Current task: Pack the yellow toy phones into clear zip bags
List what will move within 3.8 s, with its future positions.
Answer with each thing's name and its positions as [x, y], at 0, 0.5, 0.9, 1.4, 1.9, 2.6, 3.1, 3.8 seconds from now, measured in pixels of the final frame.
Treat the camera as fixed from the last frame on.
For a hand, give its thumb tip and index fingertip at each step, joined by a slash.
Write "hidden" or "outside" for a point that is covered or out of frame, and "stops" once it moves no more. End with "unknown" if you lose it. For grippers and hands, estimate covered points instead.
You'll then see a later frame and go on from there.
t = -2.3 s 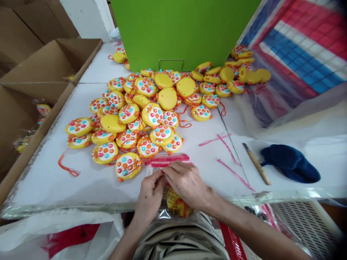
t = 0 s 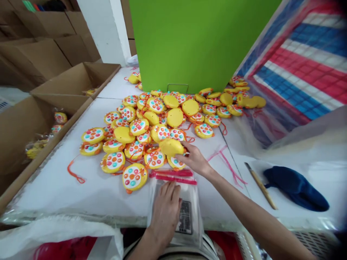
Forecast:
yellow toy phone: [171, 147] [195, 177] [197, 214] [183, 192] [185, 205] [185, 222] [187, 217] [187, 218]
clear zip bag: [176, 207] [176, 207] [176, 207] [182, 220] [181, 214] [183, 217] [182, 213] [181, 216]
left hand: [177, 196]/[180, 188] [178, 197]/[180, 195] [177, 200]/[182, 195] [177, 207]/[180, 208] [166, 184]/[166, 189] [172, 192]/[176, 196] [169, 190]/[169, 192] [164, 193]/[162, 193]
right hand: [175, 155]/[173, 146] [202, 184]/[197, 176] [204, 214]/[198, 210] [191, 197]/[188, 186] [189, 196]/[185, 197] [171, 191]/[171, 193] [246, 185]/[245, 187] [200, 193]/[200, 196]

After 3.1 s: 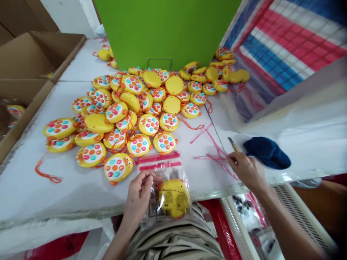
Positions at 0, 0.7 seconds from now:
right hand: [229, 158]/[228, 160] [186, 173]/[187, 175]

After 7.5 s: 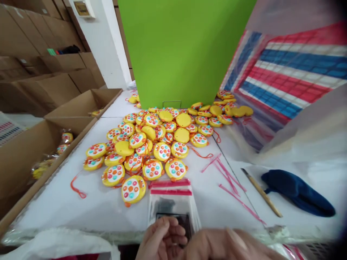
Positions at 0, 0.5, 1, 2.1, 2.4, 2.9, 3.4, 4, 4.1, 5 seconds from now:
yellow toy phone: [176, 169] [176, 169] [176, 169] [193, 191] [193, 197] [175, 184] [175, 193] [176, 211] [177, 211] [179, 210]
clear zip bag: [172, 209] [172, 209] [172, 209] [172, 209] [172, 209] [180, 210] [174, 208] [175, 209] stops

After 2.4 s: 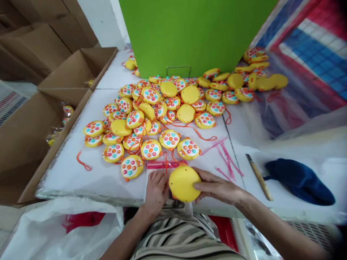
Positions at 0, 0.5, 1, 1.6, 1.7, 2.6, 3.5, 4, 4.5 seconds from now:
yellow toy phone: [185, 183] [169, 168] [169, 177] [168, 192] [168, 191] [171, 189] hidden hidden hidden
yellow toy phone: [188, 149] [188, 149] [188, 149] [188, 149] [188, 149] [188, 149] [188, 149] [192, 154] [185, 179]
left hand: [167, 180]/[172, 176] [166, 185]/[169, 186] [155, 165]/[156, 169] [159, 172]/[165, 172] [159, 173]/[165, 173] [155, 174]/[156, 175] unknown
right hand: [194, 185]/[181, 169] [176, 174]/[169, 158] [171, 176]/[166, 168] [162, 170]/[161, 171] [162, 169]/[162, 171] [179, 172]/[181, 171] [195, 158]/[183, 145] [197, 157]/[191, 147] [188, 188]/[183, 171]

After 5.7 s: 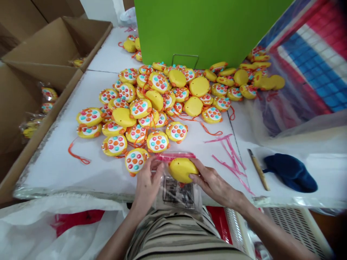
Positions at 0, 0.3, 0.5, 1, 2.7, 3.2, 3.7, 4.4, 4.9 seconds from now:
yellow toy phone: [183, 170] [188, 194] [185, 191] [184, 190] hidden [178, 191] hidden hidden hidden
yellow toy phone: [137, 160] [137, 160] [137, 160] [137, 160] [137, 160] [137, 160] [137, 160] [192, 155] [202, 178]
left hand: [163, 166]/[162, 162] [173, 164]/[174, 168] [173, 166]/[173, 167] [172, 170]/[178, 171] [165, 181]/[167, 181] [159, 183]/[162, 184] unknown
right hand: [191, 174]/[187, 160] [184, 178]/[187, 185] [182, 170]/[180, 171] [185, 161]/[183, 163] unknown

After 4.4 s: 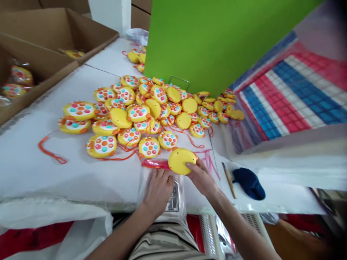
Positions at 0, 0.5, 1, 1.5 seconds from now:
yellow toy phone: [182, 161] [190, 183] [172, 175] [168, 197]
left hand: [169, 181]/[170, 181] [167, 181]/[169, 182] [154, 185]/[158, 181] [156, 172]/[158, 176]
right hand: [186, 162]/[182, 152] [196, 183]/[186, 174] [181, 178]/[177, 163] [174, 182]/[171, 183]

